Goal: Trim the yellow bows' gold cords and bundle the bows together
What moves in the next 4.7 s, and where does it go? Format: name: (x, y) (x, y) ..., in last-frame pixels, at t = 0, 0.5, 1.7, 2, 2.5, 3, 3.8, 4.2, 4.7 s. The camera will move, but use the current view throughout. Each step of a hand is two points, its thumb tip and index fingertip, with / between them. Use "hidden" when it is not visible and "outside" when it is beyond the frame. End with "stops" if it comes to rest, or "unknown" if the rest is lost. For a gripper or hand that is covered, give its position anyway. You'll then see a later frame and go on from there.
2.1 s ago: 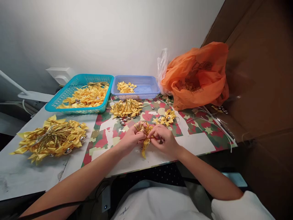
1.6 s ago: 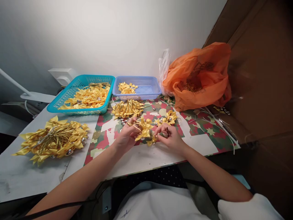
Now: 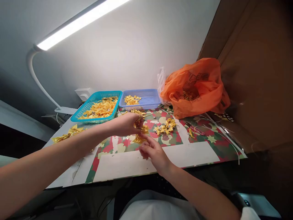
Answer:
small bunch of yellow bows: (141, 134) (145, 138) (143, 143) (144, 146) (141, 149) (136, 148) (137, 140) (143, 138) (143, 135)
left hand: (140, 132)/(138, 129) (146, 139)/(143, 139) (121, 150)/(113, 153) (119, 156)/(120, 145) (120, 147)/(121, 149) (132, 149)/(136, 142) (119, 115)/(119, 113) (120, 104)/(119, 105) (145, 118)/(144, 122)
right hand: (138, 148)/(137, 137) (144, 147)/(146, 145) (146, 142)/(153, 148) (146, 148)/(151, 153) (139, 157)/(135, 153) (131, 157)/(136, 157) (140, 138)/(136, 140) (145, 140)/(141, 141) (145, 138)/(153, 144)

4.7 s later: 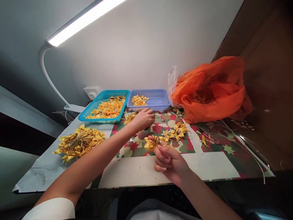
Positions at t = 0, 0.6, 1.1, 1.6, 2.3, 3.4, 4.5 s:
small bunch of yellow bows: (155, 142) (160, 125) (157, 124) (159, 127) (158, 127) (162, 129) (161, 128)
large bunch of yellow bows on white string: (136, 118) (132, 117) (128, 118) (129, 120) (130, 118) stops
left hand: (154, 121)/(152, 125) (150, 117)/(150, 118) (151, 118)/(151, 119) (150, 120)/(149, 121) (150, 122)/(150, 124) stops
right hand: (158, 147)/(165, 153) (159, 128)/(167, 133) (155, 130)/(164, 131) (158, 131)/(168, 137) (158, 132)/(162, 131) (166, 133)/(162, 131) (170, 131)/(167, 135)

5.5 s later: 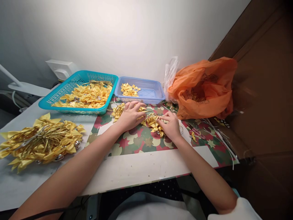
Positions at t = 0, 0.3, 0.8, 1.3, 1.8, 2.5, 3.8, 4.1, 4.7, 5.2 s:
small bunch of yellow bows: (153, 122) (153, 122) (153, 122) (152, 121) (151, 119) (150, 118) stops
right hand: (158, 119)/(156, 118) (159, 119)/(157, 119) (155, 120)/(154, 119) (154, 119)/(154, 122) (154, 117)/(154, 120) (154, 116)/(151, 118) stops

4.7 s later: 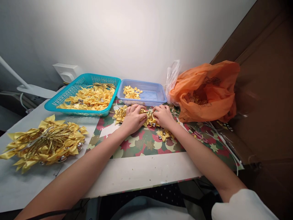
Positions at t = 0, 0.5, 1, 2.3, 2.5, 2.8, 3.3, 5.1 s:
large bunch of yellow bows on white string: (129, 114) (129, 115) (129, 115) (129, 115) (129, 115) (128, 115) (131, 115) (136, 118)
left hand: (146, 118)/(146, 120) (147, 118)/(146, 120) (146, 118)/(146, 120) (146, 118)/(146, 120) (146, 118)/(146, 120) (148, 116)/(148, 117) (157, 118)/(156, 121) (110, 117)/(107, 115)
right hand: (154, 116)/(153, 119) (154, 117)/(154, 120) (154, 115)/(153, 118) (157, 117)/(156, 120) (157, 118)/(155, 120) (158, 119)/(155, 122) (158, 119)/(156, 122) (161, 118)/(162, 122)

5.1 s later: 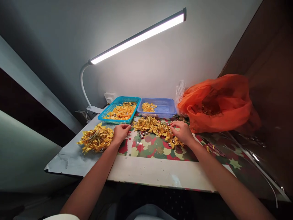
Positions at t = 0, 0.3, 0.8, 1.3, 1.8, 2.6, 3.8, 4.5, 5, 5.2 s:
large bunch of yellow bows on white string: (150, 126) (151, 126) (152, 126) (152, 123) (148, 115) (147, 117) (146, 122) stops
left hand: (132, 125)/(130, 124) (133, 126)/(131, 124) (133, 124)/(133, 121) (137, 110)/(136, 110) (140, 95)/(138, 96) (149, 95)/(150, 95) (151, 105)/(150, 107) (150, 113)/(151, 112) stops
right hand: (171, 127)/(171, 130) (172, 125)/(172, 128) (175, 116)/(176, 120) (170, 104)/(172, 105) (165, 90)/(168, 90) (153, 93)/(153, 95) (148, 109)/(151, 106) (147, 114)/(147, 113) (149, 112)/(149, 109) (149, 111)/(148, 109)

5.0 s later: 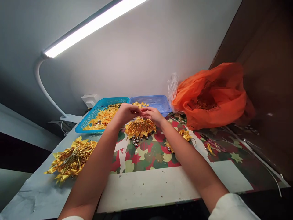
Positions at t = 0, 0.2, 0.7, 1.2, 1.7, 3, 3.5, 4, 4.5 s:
left hand: (143, 115)/(143, 116) (142, 115)/(143, 116) (143, 115)/(143, 117) (140, 117)/(138, 115) (130, 124)/(128, 121) (124, 122)/(124, 123) (131, 120)/(131, 117) (118, 97)/(119, 94) (166, 141)/(168, 139)
right hand: (141, 114)/(140, 111) (140, 114)/(139, 111) (141, 113)/(141, 110) (149, 114)/(147, 113) (159, 119)/(155, 118) (161, 119)/(160, 119) (157, 120)/(155, 120) (163, 101)/(162, 101) (183, 121)/(183, 123)

